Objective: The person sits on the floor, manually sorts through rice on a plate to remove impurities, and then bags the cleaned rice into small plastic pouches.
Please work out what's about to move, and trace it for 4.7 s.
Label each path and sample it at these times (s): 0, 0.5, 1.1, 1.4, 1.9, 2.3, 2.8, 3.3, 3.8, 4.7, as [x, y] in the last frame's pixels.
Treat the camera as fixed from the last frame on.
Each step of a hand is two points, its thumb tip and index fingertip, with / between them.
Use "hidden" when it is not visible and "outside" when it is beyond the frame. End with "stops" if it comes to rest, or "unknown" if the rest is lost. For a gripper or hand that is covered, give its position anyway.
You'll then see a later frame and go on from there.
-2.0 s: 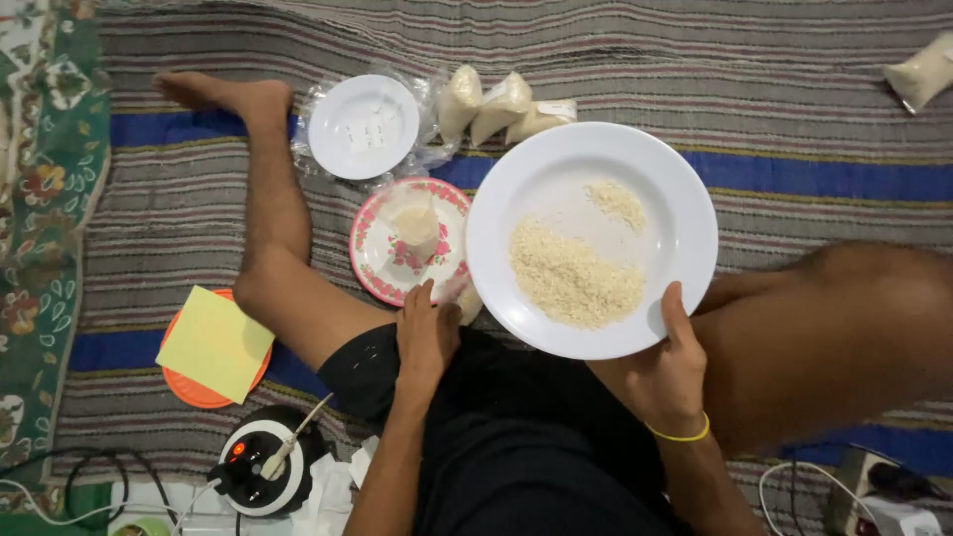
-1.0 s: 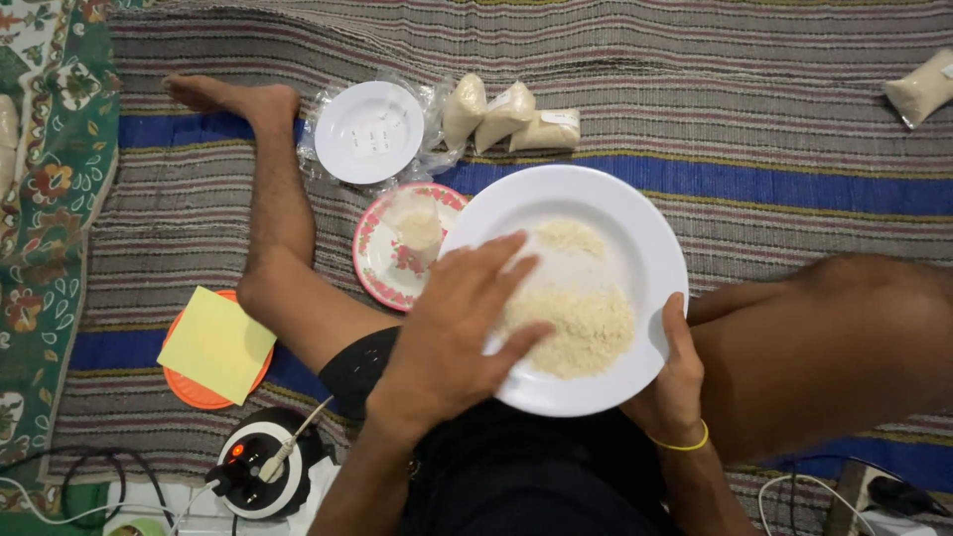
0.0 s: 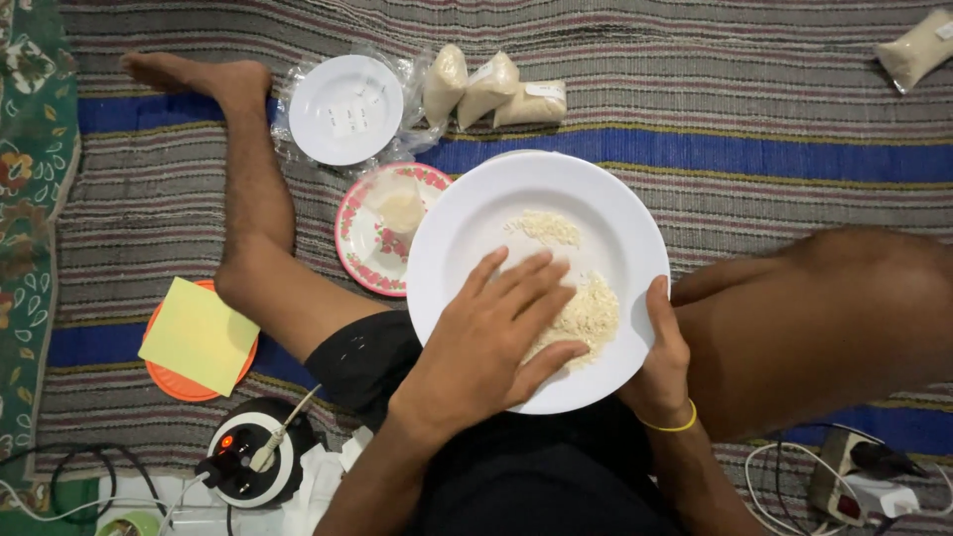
left hand: [582, 348]/[571, 289] [582, 326]/[565, 266] [576, 331]/[568, 275] [574, 347]/[565, 292] [576, 351]/[568, 295] [563, 348]/[556, 299] [561, 330]/[551, 273] [575, 339]/[560, 280] [568, 327]/[552, 262] [586, 346]/[570, 259]

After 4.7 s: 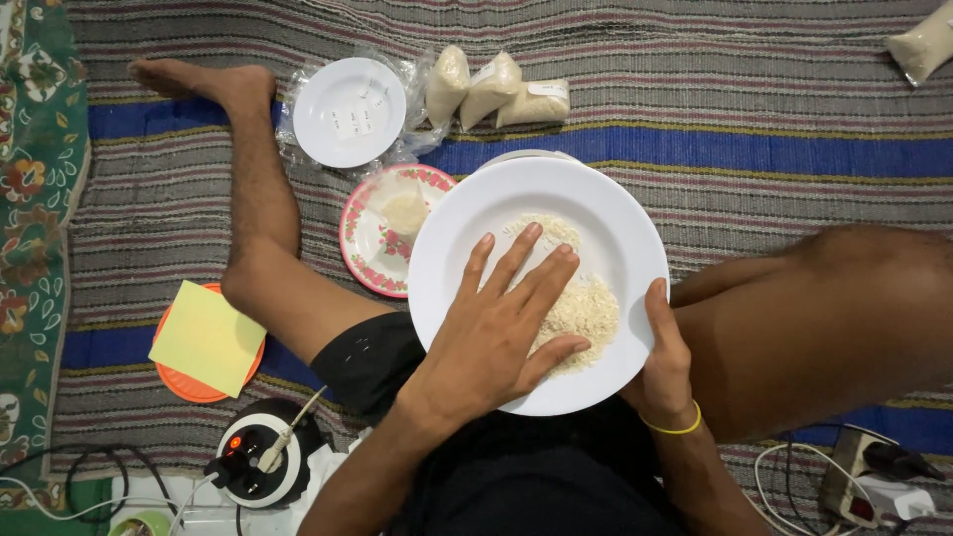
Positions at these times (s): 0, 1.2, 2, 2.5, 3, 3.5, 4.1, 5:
large white plate of rice: [538, 286] [552, 270] [567, 252] [600, 227] [582, 234] [546, 280] [540, 298] [540, 303]
left hand: [587, 345]/[571, 258] [495, 329]/[499, 276] [486, 364]/[503, 333] [446, 286]/[426, 255] [449, 282]/[441, 271] [496, 323]/[480, 258] [557, 353]/[525, 274] [565, 354]/[550, 286]
right hand: [661, 290]/[613, 261] [660, 286]/[604, 255] [678, 282]/[623, 249] [699, 284]/[650, 243] [690, 285]/[643, 247] [664, 287]/[610, 260] [672, 294]/[624, 272] [669, 299]/[624, 275]

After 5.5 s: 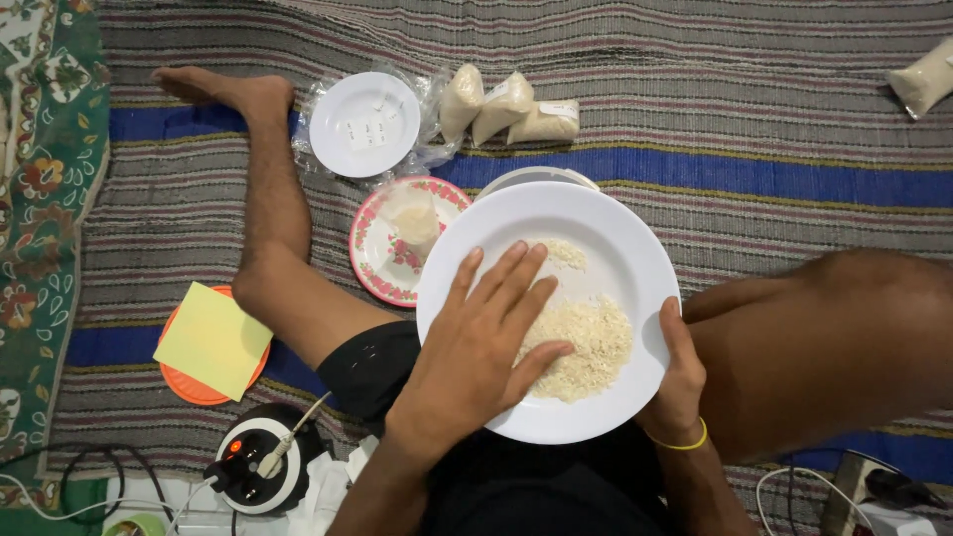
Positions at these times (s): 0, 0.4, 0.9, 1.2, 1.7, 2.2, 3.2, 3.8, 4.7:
large white plate of rice: [548, 313] [549, 310] [551, 309] [549, 311] [547, 311] [547, 312] [550, 307] [548, 297] [560, 287]
left hand: [568, 349]/[551, 280] [544, 347]/[535, 281] [530, 348]/[537, 292] [534, 345]/[534, 270] [535, 335]/[540, 275] [534, 308]/[542, 242] [544, 313]/[557, 248] [480, 317]/[504, 252] [485, 403]/[522, 344]
right hand: [678, 313]/[629, 290] [678, 312]/[633, 288] [679, 310]/[634, 280] [677, 311]/[635, 285] [674, 313]/[630, 294] [671, 314]/[629, 289] [675, 310]/[629, 283] [668, 306]/[622, 274] [674, 302]/[622, 266]

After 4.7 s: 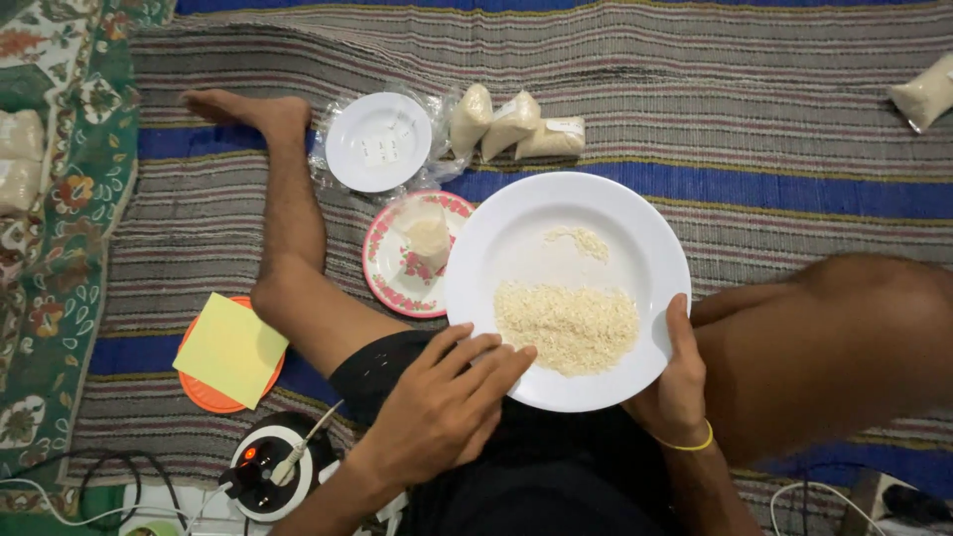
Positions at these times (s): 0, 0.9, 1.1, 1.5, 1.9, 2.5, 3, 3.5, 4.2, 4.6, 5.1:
large white plate of rice: [567, 292] [575, 285] [574, 289] [634, 230] [622, 239] [587, 281] [572, 302] [569, 302] [563, 302] stops
left hand: [494, 402]/[531, 344] [527, 407]/[545, 385] [527, 407]/[548, 389] [459, 327]/[450, 312] [474, 291]/[469, 285] [444, 310]/[434, 274] [571, 322]/[565, 257] [595, 346]/[588, 277] [566, 336]/[589, 265] [573, 345]/[604, 284] [560, 327]/[586, 278]
right hand: [679, 305]/[627, 272] [688, 299]/[626, 268] [686, 297]/[628, 273] [729, 294]/[686, 253] [725, 303]/[688, 259] [706, 307]/[655, 269] [680, 318]/[641, 291] [680, 321]/[645, 293] [676, 319]/[642, 298] [677, 319]/[634, 299] [684, 315]/[641, 293]

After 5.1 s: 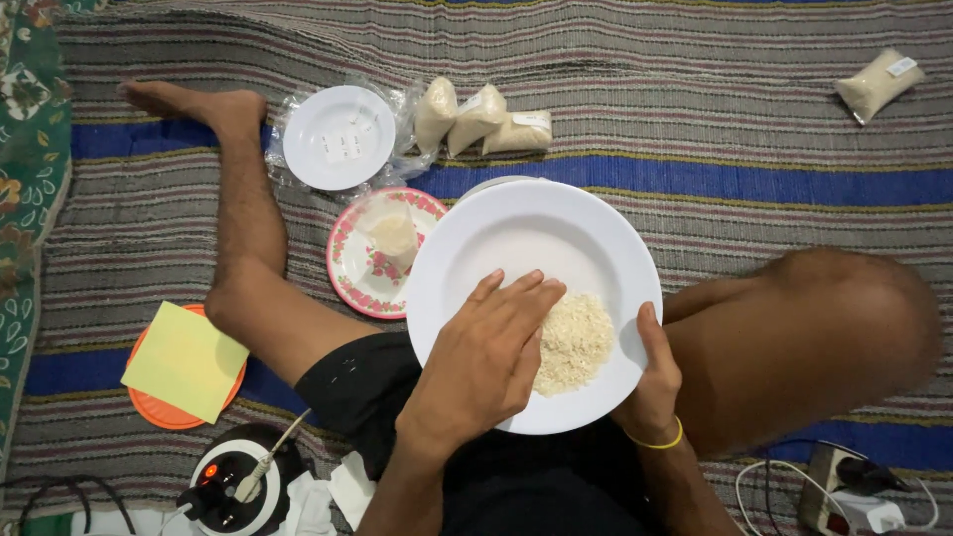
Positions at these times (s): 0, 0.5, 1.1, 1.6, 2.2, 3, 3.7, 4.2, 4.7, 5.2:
large white plate of rice: [533, 307] [532, 308] [526, 311] [527, 305] [540, 294] [541, 297] [565, 254] [550, 270] [539, 290] [538, 291]
left hand: [534, 338]/[558, 287] [540, 346]/[573, 289] [509, 319]/[545, 260] [459, 327]/[475, 285] [448, 376]/[466, 340] [477, 409]/[485, 398] [443, 306]/[436, 290] [425, 306]/[410, 290] [488, 301]/[516, 279] [491, 306]/[523, 279]
right hand: [652, 317]/[609, 296] [651, 324]/[616, 303] [638, 315]/[595, 287] [630, 313]/[583, 285] [648, 307]/[594, 271] [654, 307]/[601, 276] [645, 304]/[613, 275] [643, 303]/[600, 274] [655, 303]/[591, 279] [658, 303]/[592, 280]

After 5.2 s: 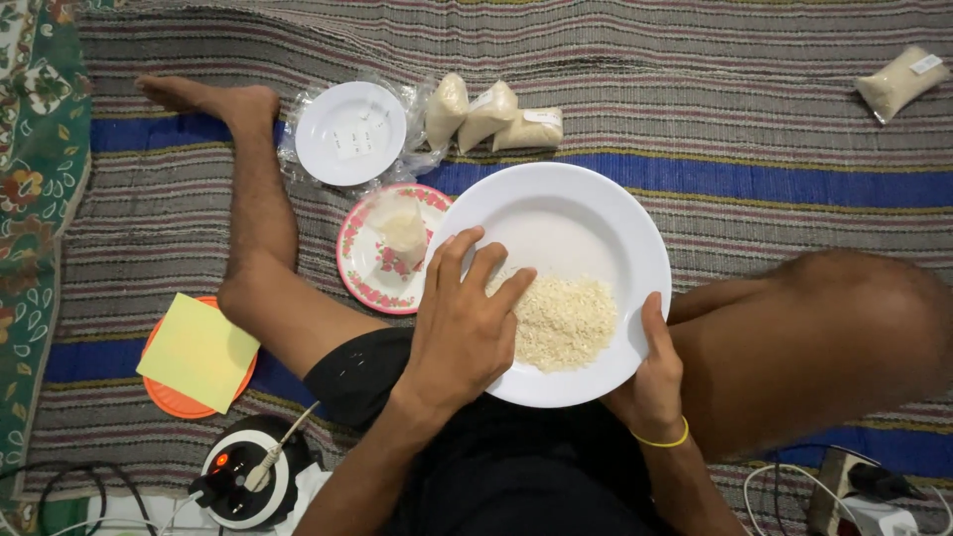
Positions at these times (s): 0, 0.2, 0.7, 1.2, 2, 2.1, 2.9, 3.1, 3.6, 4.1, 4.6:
large white plate of rice: [546, 284] [547, 284] [563, 267] [564, 266] [572, 261] [568, 263] [544, 280] [543, 281] [543, 281] [545, 283] [587, 245]
left hand: [499, 298]/[532, 272] [498, 290]/[531, 258] [456, 300]/[471, 285] [484, 348]/[491, 339] [453, 306]/[448, 301] [441, 298]/[441, 298] [589, 289]/[590, 288] [586, 289]/[589, 288] [592, 295]/[588, 294] [576, 282]/[576, 282] [429, 293]/[426, 298]
right hand: [668, 297]/[601, 274] [666, 298]/[596, 277] [665, 298]/[606, 271] [659, 302]/[612, 273] [674, 302]/[613, 267] [669, 302]/[618, 270] [662, 302]/[595, 283] [661, 303]/[595, 282] [660, 305]/[599, 283] [662, 302]/[593, 285] [672, 305]/[622, 272]

